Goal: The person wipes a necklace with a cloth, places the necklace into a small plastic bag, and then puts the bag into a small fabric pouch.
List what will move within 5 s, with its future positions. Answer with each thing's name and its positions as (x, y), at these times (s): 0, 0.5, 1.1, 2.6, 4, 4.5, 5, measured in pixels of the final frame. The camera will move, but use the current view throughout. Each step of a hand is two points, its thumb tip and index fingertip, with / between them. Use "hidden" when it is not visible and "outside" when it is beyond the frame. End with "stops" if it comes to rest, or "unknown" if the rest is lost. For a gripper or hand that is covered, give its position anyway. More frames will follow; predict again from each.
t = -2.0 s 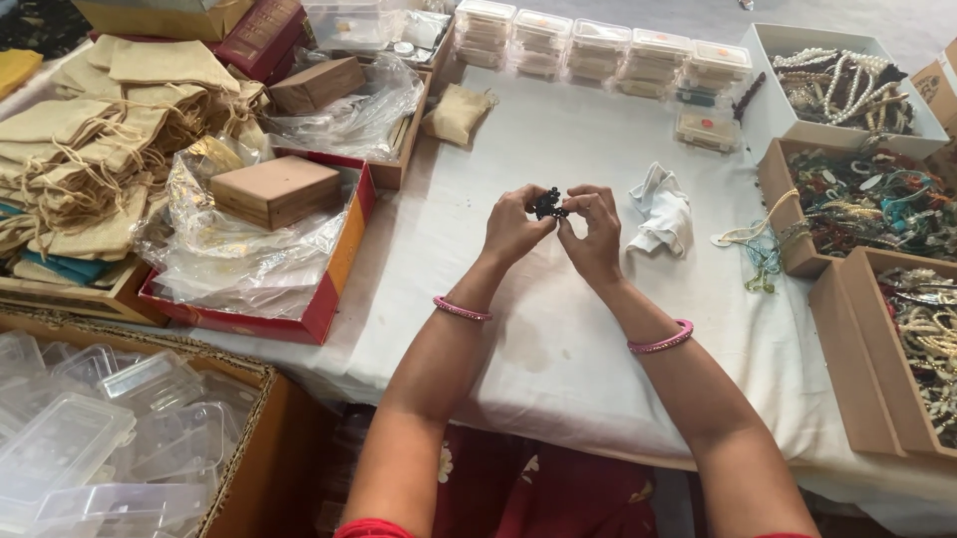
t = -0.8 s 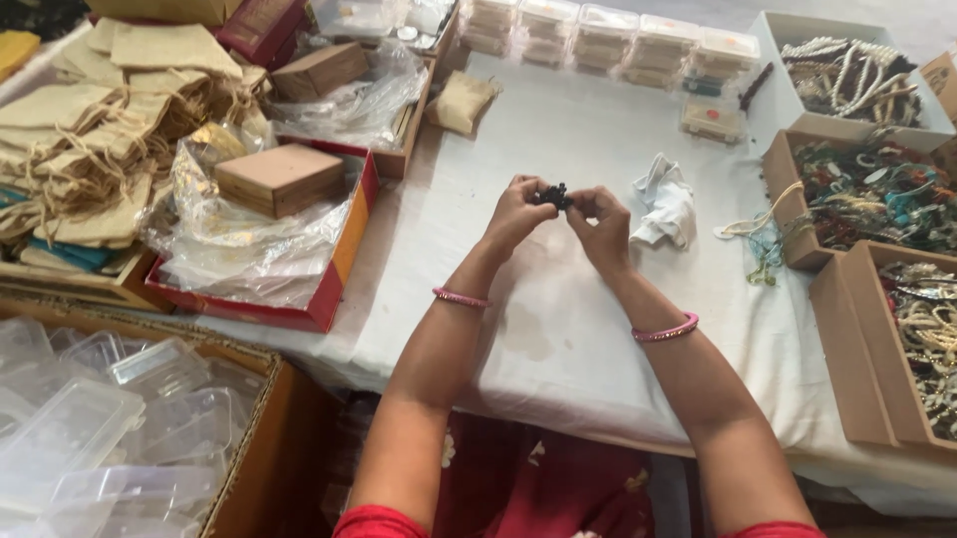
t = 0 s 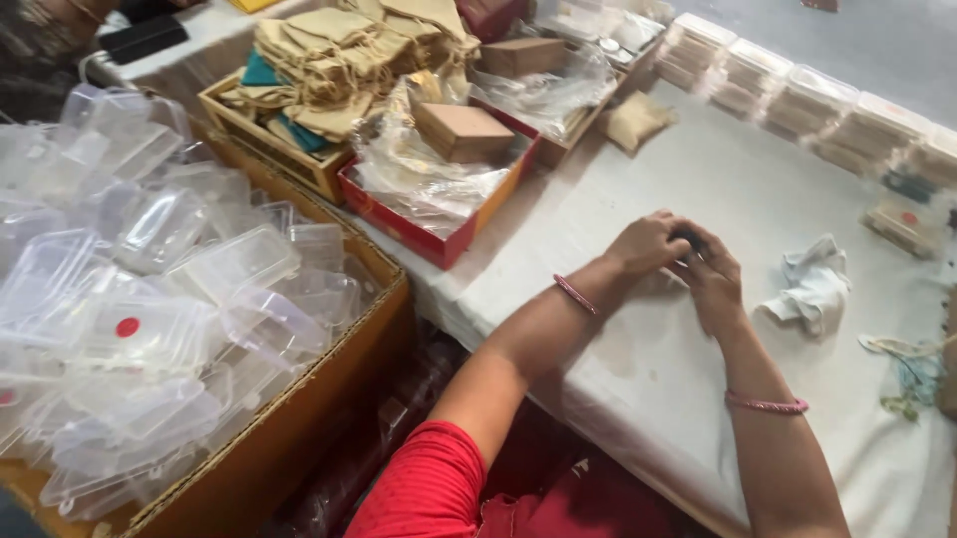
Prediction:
black beaded necklace: (686, 241) (684, 241) (680, 255) (680, 259) (690, 252) hidden hidden
small clear plastic bag: hidden hidden hidden hidden (646, 221) (672, 225) (671, 228)
left hand: (685, 244)/(690, 229) (679, 246)/(676, 231) (469, 71)/(470, 73) (457, 101)/(463, 102) (649, 233)/(667, 218) (665, 228)/(669, 215) (673, 233)/(675, 217)
right hand: (690, 251)/(685, 221) (689, 249)/(690, 227) (687, 258)/(688, 237) (686, 261)/(687, 238) (697, 256)/(699, 233) (684, 262)/(675, 240) (692, 256)/(681, 228)

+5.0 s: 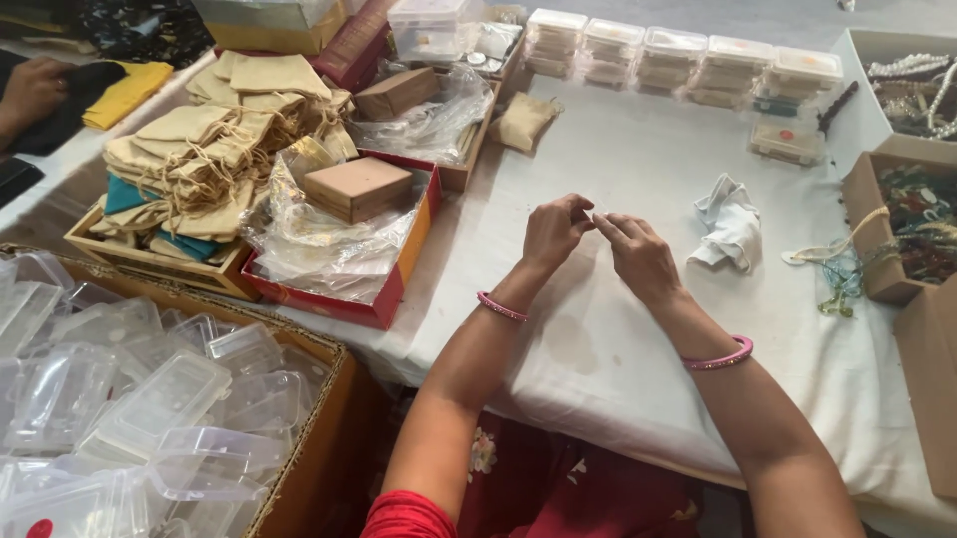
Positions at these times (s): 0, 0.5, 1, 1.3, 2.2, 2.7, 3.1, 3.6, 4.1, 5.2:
black beaded necklace: hidden hidden hidden hidden hidden hidden (604, 230) (594, 227) (591, 226) (582, 211)
left hand: (592, 220)/(589, 204) (591, 213)/(594, 201) (591, 214)/(592, 204) (594, 211)/(595, 203) (598, 264)/(617, 205) (589, 249)/(600, 209) (581, 226)/(586, 210) (605, 239)/(600, 222) (601, 238)/(601, 218) (600, 223)/(586, 164)

